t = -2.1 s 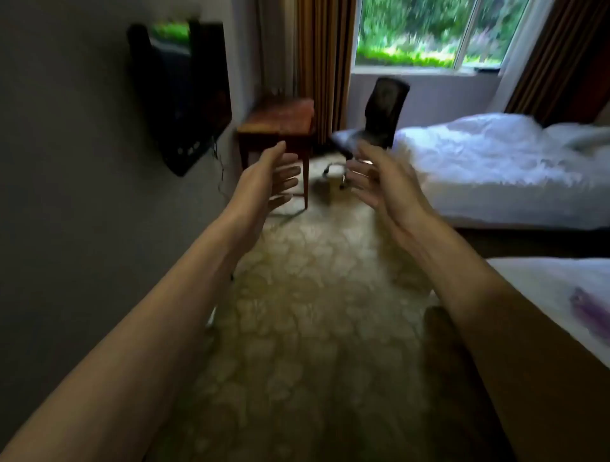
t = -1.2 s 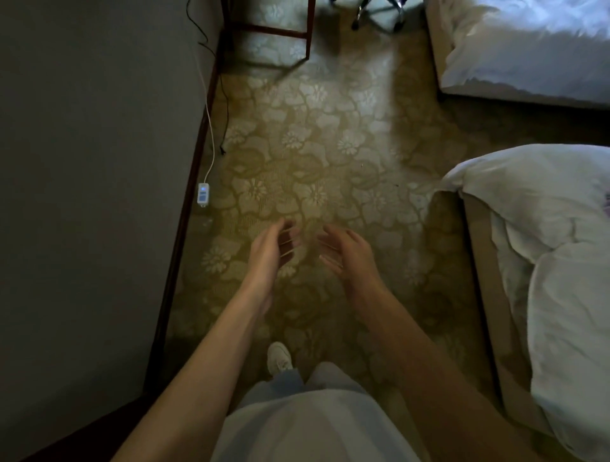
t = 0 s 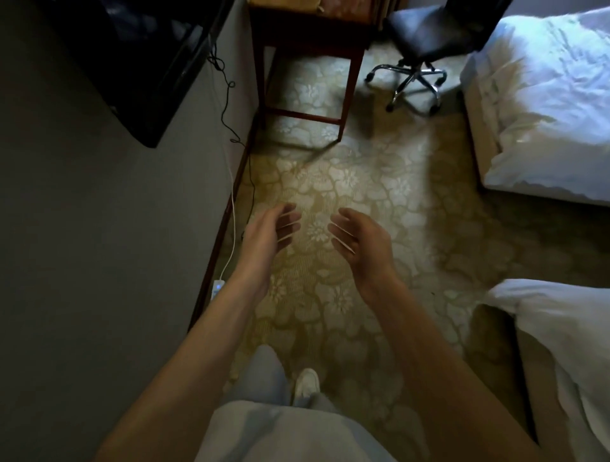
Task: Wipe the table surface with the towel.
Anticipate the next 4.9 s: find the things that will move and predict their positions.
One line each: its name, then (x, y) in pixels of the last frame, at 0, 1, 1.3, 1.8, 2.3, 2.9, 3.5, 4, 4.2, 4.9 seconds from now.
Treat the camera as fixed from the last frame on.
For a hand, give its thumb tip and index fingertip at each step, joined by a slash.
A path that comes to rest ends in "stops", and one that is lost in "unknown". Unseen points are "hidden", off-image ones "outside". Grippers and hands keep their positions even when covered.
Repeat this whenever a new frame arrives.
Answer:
folded orange-brown towel: (284, 5) (284, 5) (284, 5) (284, 5) (284, 5) (284, 5) (285, 4) (285, 25) (285, 27) (287, 32)
left hand: (279, 206)/(296, 208) (320, 26)/(329, 34) outside outside outside outside outside outside stops
right hand: (347, 214)/(338, 212) (355, 45)/(350, 48) (369, 1)/(364, 5) outside outside outside outside outside outside (287, 2)/outside

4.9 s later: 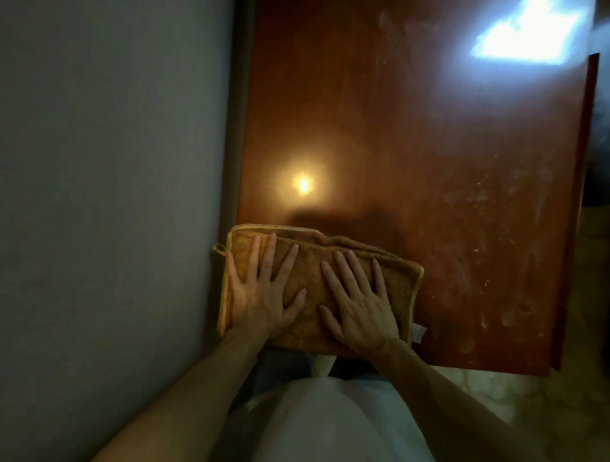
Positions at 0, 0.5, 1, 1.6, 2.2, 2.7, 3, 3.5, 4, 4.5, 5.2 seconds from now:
folded orange-brown towel: (318, 291) (318, 246) (321, 174) (326, 86) (316, 156) (307, 253) (304, 289) (303, 307) (370, 319) (381, 316) (377, 268)
left hand: (302, 288)/(290, 245) (303, 240)/(294, 195) (309, 158)/(299, 113) (317, 65)/(310, 17) (305, 140)/(290, 94) (294, 249)/(281, 205) (291, 287)/(274, 244) (297, 312)/(276, 272) (369, 336)/(350, 294) (383, 338)/(370, 297) (385, 268)/(376, 224)
right hand: (322, 303)/(329, 261) (324, 255)/(329, 213) (329, 173)/(333, 128) (337, 78)/(342, 32) (325, 156)/(335, 111) (316, 268)/(325, 224) (313, 305)/(318, 263) (321, 329)/(323, 285) (394, 355)/(399, 314) (405, 348)/(412, 305) (400, 269)/(413, 228)

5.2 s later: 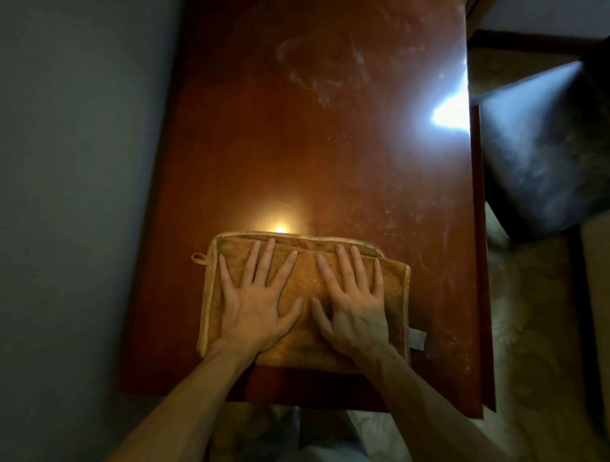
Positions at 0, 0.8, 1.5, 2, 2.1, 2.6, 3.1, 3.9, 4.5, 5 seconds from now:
folded orange-brown towel: (304, 302) (317, 158) (315, 133) (293, 257) (289, 288) (304, 372) (357, 381) (368, 271) (370, 157) (370, 128)
left hand: (300, 298)/(290, 253) (313, 147)/(304, 109) (313, 124)/(302, 88) (288, 251)/(273, 211) (284, 282)/(269, 239) (297, 376)/(280, 326) (351, 405)/(334, 353) (361, 268)/(348, 225) (363, 152)/(352, 113) (363, 121)/(354, 84)
right hand: (314, 298)/(326, 255) (324, 151)/(337, 116) (325, 131)/(338, 100) (300, 256)/(312, 217) (296, 286)/(309, 246) (314, 378)/(328, 331) (369, 403)/(382, 356) (377, 263)/(390, 222) (378, 148)/(390, 112) (380, 117)/(393, 85)

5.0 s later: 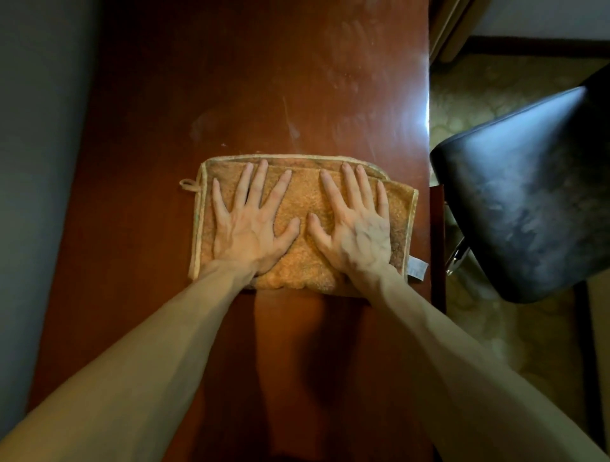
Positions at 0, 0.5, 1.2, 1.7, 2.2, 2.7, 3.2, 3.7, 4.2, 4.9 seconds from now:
folded orange-brown towel: (303, 225) (298, 272) outside outside outside (351, 429) (355, 311) (358, 243) (357, 193) (354, 144)
left hand: (294, 217)/(282, 170) (288, 265)/(272, 218) outside/(250, 422) outside outside (352, 428)/(339, 373) (357, 309)/(342, 260) (357, 239)/(345, 192) (359, 186)/(347, 142) (363, 134)/(355, 91)
right hand: (314, 212)/(330, 170) (311, 263)/(327, 218) outside/(309, 422) outside outside (375, 410)/(390, 354) (378, 291)/(392, 244) (379, 223)/(394, 179) (380, 172)/(395, 133) (382, 125)/(396, 88)

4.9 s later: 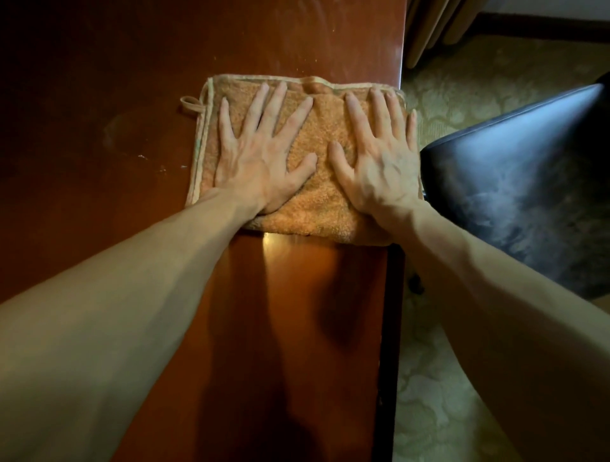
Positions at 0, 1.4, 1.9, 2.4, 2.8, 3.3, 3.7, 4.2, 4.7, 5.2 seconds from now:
folded orange-brown towel: (303, 160) (295, 288) (227, 438) outside (124, 403) (123, 272) (135, 194) (160, 109) (171, 84) (148, 162)
left hand: (312, 150)/(305, 94) (295, 285)/(292, 225) (213, 433)/(194, 378) outside/(119, 422) (113, 395)/(100, 339) (113, 264)/(111, 206) (124, 183)/(122, 128) (145, 92)/(143, 36) (151, 61)/(149, 9) (128, 144)/(125, 95)
right hand: (336, 140)/(357, 92) (315, 278)/(324, 230) (229, 426)/(219, 375) outside/(152, 415) (125, 397)/(131, 339) (129, 266)/(141, 214) (138, 185)/(153, 135) (156, 96)/(173, 47) (162, 63)/(177, 17) (144, 148)/(163, 101)

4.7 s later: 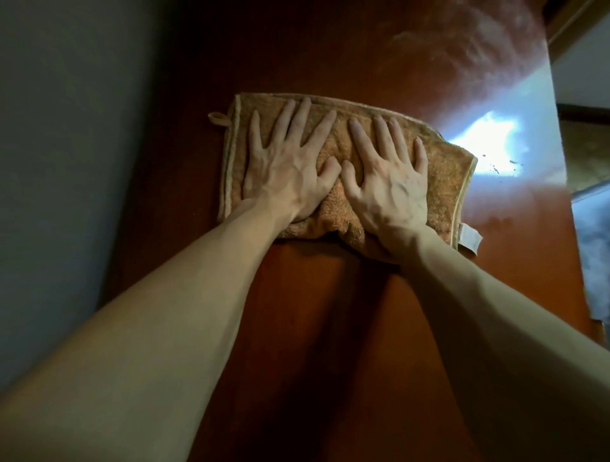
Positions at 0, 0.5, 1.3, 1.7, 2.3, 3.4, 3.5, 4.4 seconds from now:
folded orange-brown towel: (341, 176) (329, 260) outside outside (199, 440) (243, 183) (246, 177) (255, 334)
left hand: (334, 156)/(329, 108) (322, 244)/(309, 190) outside outside (176, 423)/(176, 352) (217, 161)/(221, 115) (220, 155)/(224, 108) (239, 328)/(227, 263)
right hand: (348, 160)/(360, 117) (337, 248)/(353, 199) outside outside (200, 430)/(217, 357) (230, 170)/(248, 125) (233, 162)/(250, 118) (255, 341)/(274, 276)

